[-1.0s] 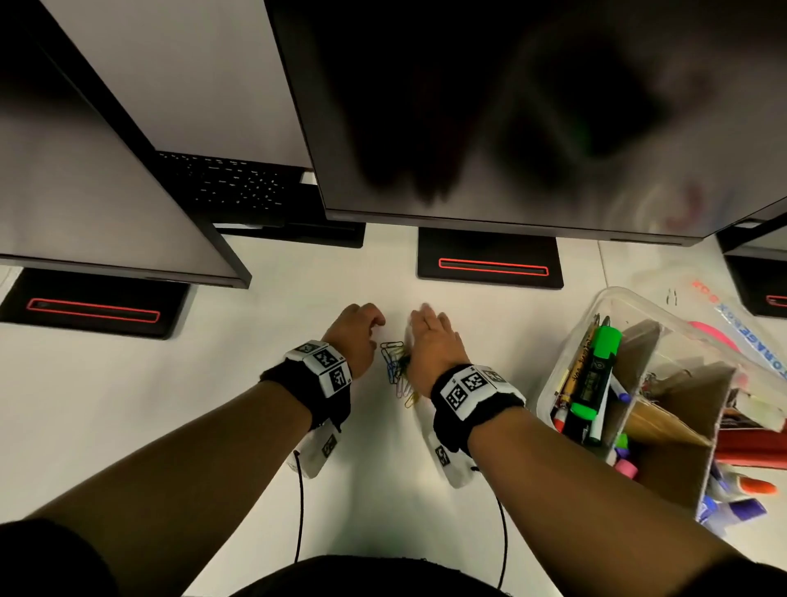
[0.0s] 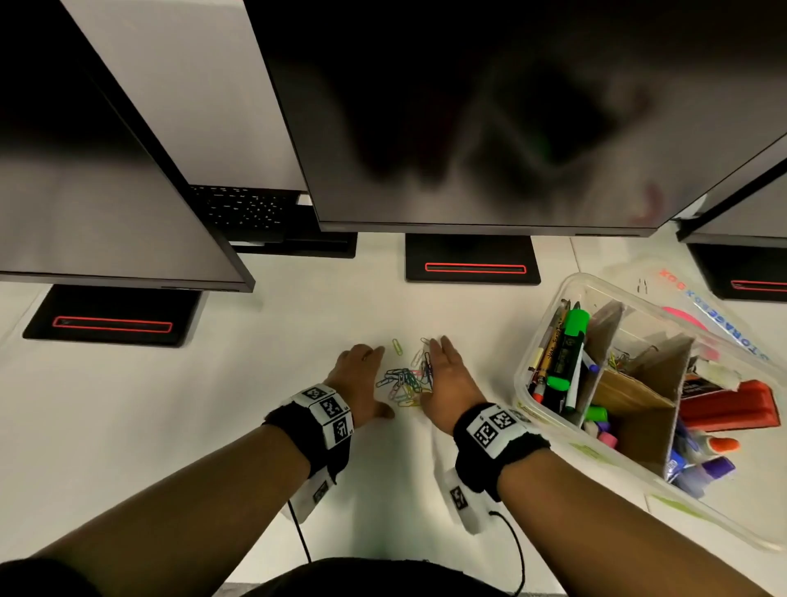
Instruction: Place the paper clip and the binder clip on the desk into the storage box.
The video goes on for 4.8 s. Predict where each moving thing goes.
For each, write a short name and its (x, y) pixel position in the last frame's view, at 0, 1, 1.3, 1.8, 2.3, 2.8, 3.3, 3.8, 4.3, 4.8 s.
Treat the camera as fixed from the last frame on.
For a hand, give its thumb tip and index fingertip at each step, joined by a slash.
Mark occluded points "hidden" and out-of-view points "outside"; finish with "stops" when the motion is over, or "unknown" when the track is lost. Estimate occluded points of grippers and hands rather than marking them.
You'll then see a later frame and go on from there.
bunch of colorful clips: (407, 379) (411, 380) (428, 339) (617, 323) (621, 360) stops
small bunch of paper clips: hidden hidden (417, 395) (417, 395) (417, 395) (417, 395) (403, 386) (400, 393) (398, 399) (404, 398)
left hand: (399, 410)/(379, 341) (412, 379)/(412, 374) (428, 340)/(432, 335) (625, 325)/(631, 318) (627, 320)/(641, 316) (374, 346)/(379, 335) (314, 396)/(317, 377) (358, 411)/(371, 377) (283, 429)/(300, 410) (367, 399)/(374, 393)
right hand: (423, 393)/(433, 335) (423, 385)/(417, 385) (441, 349)/(440, 348) (640, 340)/(647, 335) (673, 324)/(657, 319) (466, 343)/(453, 341) (408, 406)/(414, 376) (397, 400)/(373, 368) (406, 417)/(380, 403) (420, 393)/(412, 393)

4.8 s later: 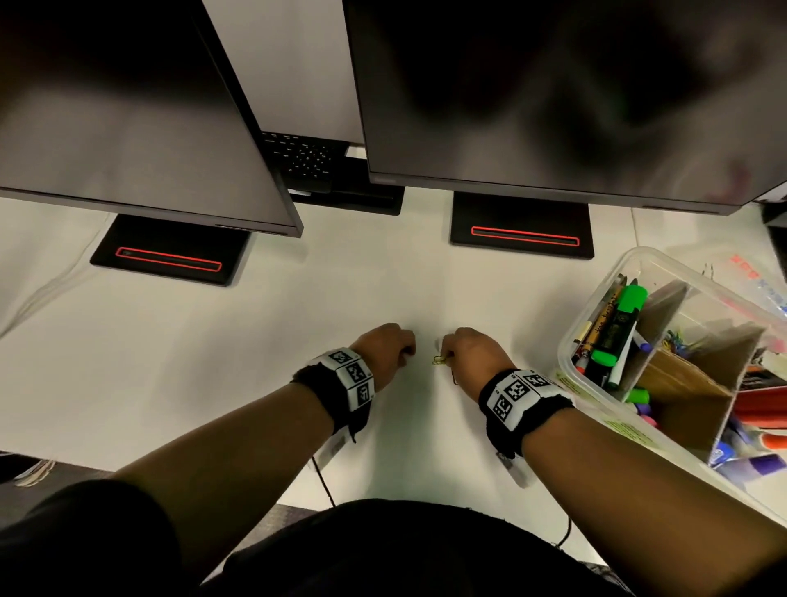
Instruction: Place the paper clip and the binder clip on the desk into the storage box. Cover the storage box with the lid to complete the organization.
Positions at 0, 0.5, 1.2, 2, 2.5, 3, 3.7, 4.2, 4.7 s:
small bunch of paper clips: (439, 358) (464, 364) (713, 314) hidden hidden hidden hidden hidden hidden
red paper clip: hidden hidden (472, 384) (649, 308) hidden hidden hidden hidden hidden
clear storage box with stationery: (691, 375) (691, 375) (691, 375) (691, 375) (691, 375) (694, 391) (632, 354) (628, 365) (628, 365)
clear lid with pink handle: (738, 289) (738, 289) (738, 289) (738, 289) (738, 289) (738, 289) outside (665, 342) (639, 345)
left hand: (401, 355)/(408, 351) (416, 344)/(430, 343) (467, 370)/(465, 368) (630, 298)/(629, 304) (715, 312)/(702, 319) (636, 305)/(624, 264) (574, 283)/(570, 277) (604, 256)/(590, 263) (565, 282)/(555, 254)
right hand: (455, 355)/(446, 355) (476, 357)/(470, 354) (706, 324)/(704, 325) outside/(772, 345) outside outside outside outside outside

